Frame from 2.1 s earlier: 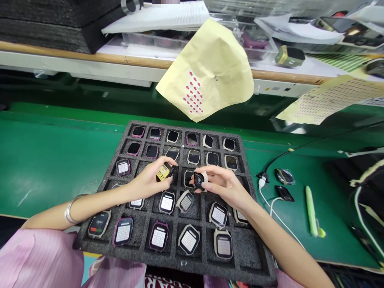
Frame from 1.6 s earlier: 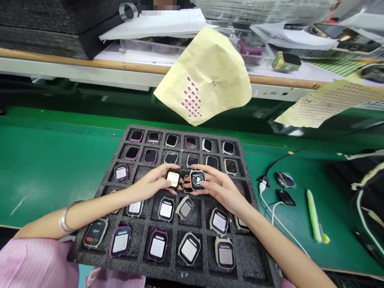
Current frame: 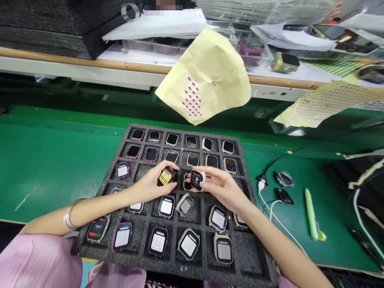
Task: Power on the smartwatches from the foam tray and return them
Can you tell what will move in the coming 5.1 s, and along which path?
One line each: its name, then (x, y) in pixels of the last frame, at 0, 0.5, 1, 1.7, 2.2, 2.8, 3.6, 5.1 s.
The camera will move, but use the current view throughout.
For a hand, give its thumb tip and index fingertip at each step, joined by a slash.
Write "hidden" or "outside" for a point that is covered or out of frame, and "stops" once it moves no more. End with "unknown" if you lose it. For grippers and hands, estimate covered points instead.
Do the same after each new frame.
black smartwatch with yellow watch face: (167, 176) (166, 177) (164, 176) (165, 176) (164, 175) (163, 175) (175, 177) (164, 177)
silver smartwatch: (197, 179) (195, 180) (192, 181) (194, 180) (195, 180) (195, 181) (200, 181) (220, 181)
right hand: (200, 184)/(194, 168) (200, 185)/(194, 171) (198, 185)/(193, 172) (198, 184)/(194, 170) (199, 184)/(194, 170) (199, 185)/(194, 171) (200, 181)/(191, 163) (219, 188)/(215, 167)

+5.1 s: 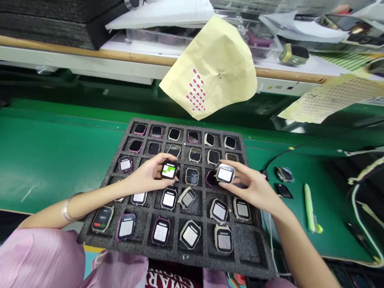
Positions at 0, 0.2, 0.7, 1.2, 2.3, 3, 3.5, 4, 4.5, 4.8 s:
black smartwatch with yellow watch face: (169, 170) (149, 168) (145, 169) stops
silver smartwatch: (225, 174) (240, 178) (244, 182) stops
silver smartwatch: hidden (167, 173) (171, 172) (175, 166) (176, 174) (176, 176) (176, 174) (177, 175) (176, 175) (178, 179)
purple smartwatch: (212, 178) (212, 178) (211, 178) (223, 172) (196, 176) (201, 180) stops
left hand: (173, 181)/(175, 160) (153, 176)/(155, 159) (172, 174)/(172, 165) (181, 162)/(181, 165) (181, 182)/(186, 167) (182, 182)/(188, 168) (181, 183)/(188, 167) (182, 184)/(190, 166) (180, 183)/(187, 167) (182, 186)/(189, 168)
right hand: (221, 182)/(218, 161) (237, 184)/(233, 169) (210, 176)/(212, 172) (218, 165)/(211, 160) (202, 175)/(191, 163) (204, 184)/(195, 169) (204, 183)/(198, 168) (203, 185)/(197, 170) (202, 184)/(196, 169) (205, 186)/(198, 168)

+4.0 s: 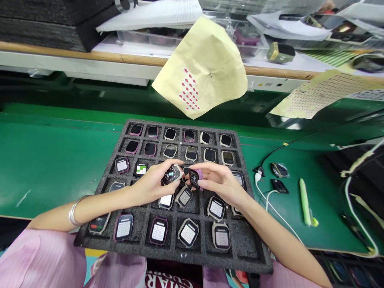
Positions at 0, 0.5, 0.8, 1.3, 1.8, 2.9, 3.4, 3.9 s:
silver smartwatch: (172, 174) (172, 174) (173, 177) (173, 174) (168, 167) (167, 171) stops
purple smartwatch: (196, 178) (195, 176) (197, 177) (196, 177) (197, 169) (196, 174) stops
left hand: (178, 182)/(185, 165) (176, 181)/(182, 166) (177, 184)/(184, 166) (176, 182)/(184, 167) (179, 175)/(178, 161) (172, 177)/(173, 171) stops
right hand: (198, 183)/(191, 167) (197, 181)/(190, 166) (199, 183)/(192, 166) (198, 180)/(190, 165) (200, 168)/(192, 154) (199, 179)/(194, 166) (199, 180)/(194, 166) (198, 182)/(194, 166)

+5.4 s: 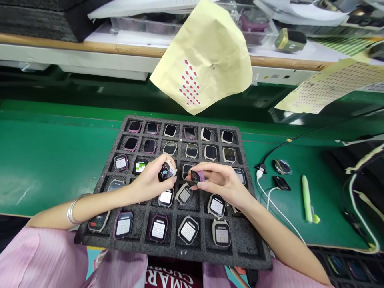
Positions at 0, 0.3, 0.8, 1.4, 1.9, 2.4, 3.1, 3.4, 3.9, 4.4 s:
silver smartwatch: (167, 170) (172, 167) (174, 167) (175, 169) (170, 164) (165, 165) (167, 171) (168, 174) (169, 179) (169, 179)
purple smartwatch: (197, 176) (195, 172) (197, 172) (197, 173) (197, 165) (196, 165) (202, 164) (208, 166) (209, 170) (203, 171)
silver smartwatch: (187, 172) (187, 172) (187, 172) (187, 172) (187, 172) (187, 172) (187, 172) (193, 172) (182, 162) (179, 166)
left hand: (173, 177)/(173, 171) (180, 179)/(179, 160) (176, 177)/(181, 160) (180, 172)/(182, 162) (174, 176)/(176, 155) (171, 166)/(170, 156) (184, 184)/(177, 166) (194, 175)/(189, 169) (186, 156)/(188, 155) (183, 172)/(187, 160)
right hand: (198, 186)/(194, 170) (198, 176)/(191, 161) (198, 173)/(190, 156) (197, 172)/(190, 157) (203, 166)/(196, 149) (201, 166)/(195, 150) (205, 165)/(201, 151) (211, 168)/(206, 152) (213, 171)/(207, 155) (206, 174)/(200, 158)

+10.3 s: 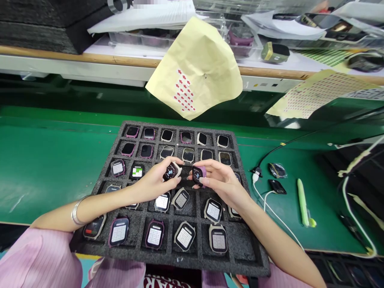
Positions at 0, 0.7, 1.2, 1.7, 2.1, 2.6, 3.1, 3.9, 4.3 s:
right hand: (200, 179)/(196, 165) (201, 180)/(198, 164) (203, 170)/(197, 155) (202, 170)/(197, 153) (203, 168)/(197, 152) (197, 182)/(193, 167) stops

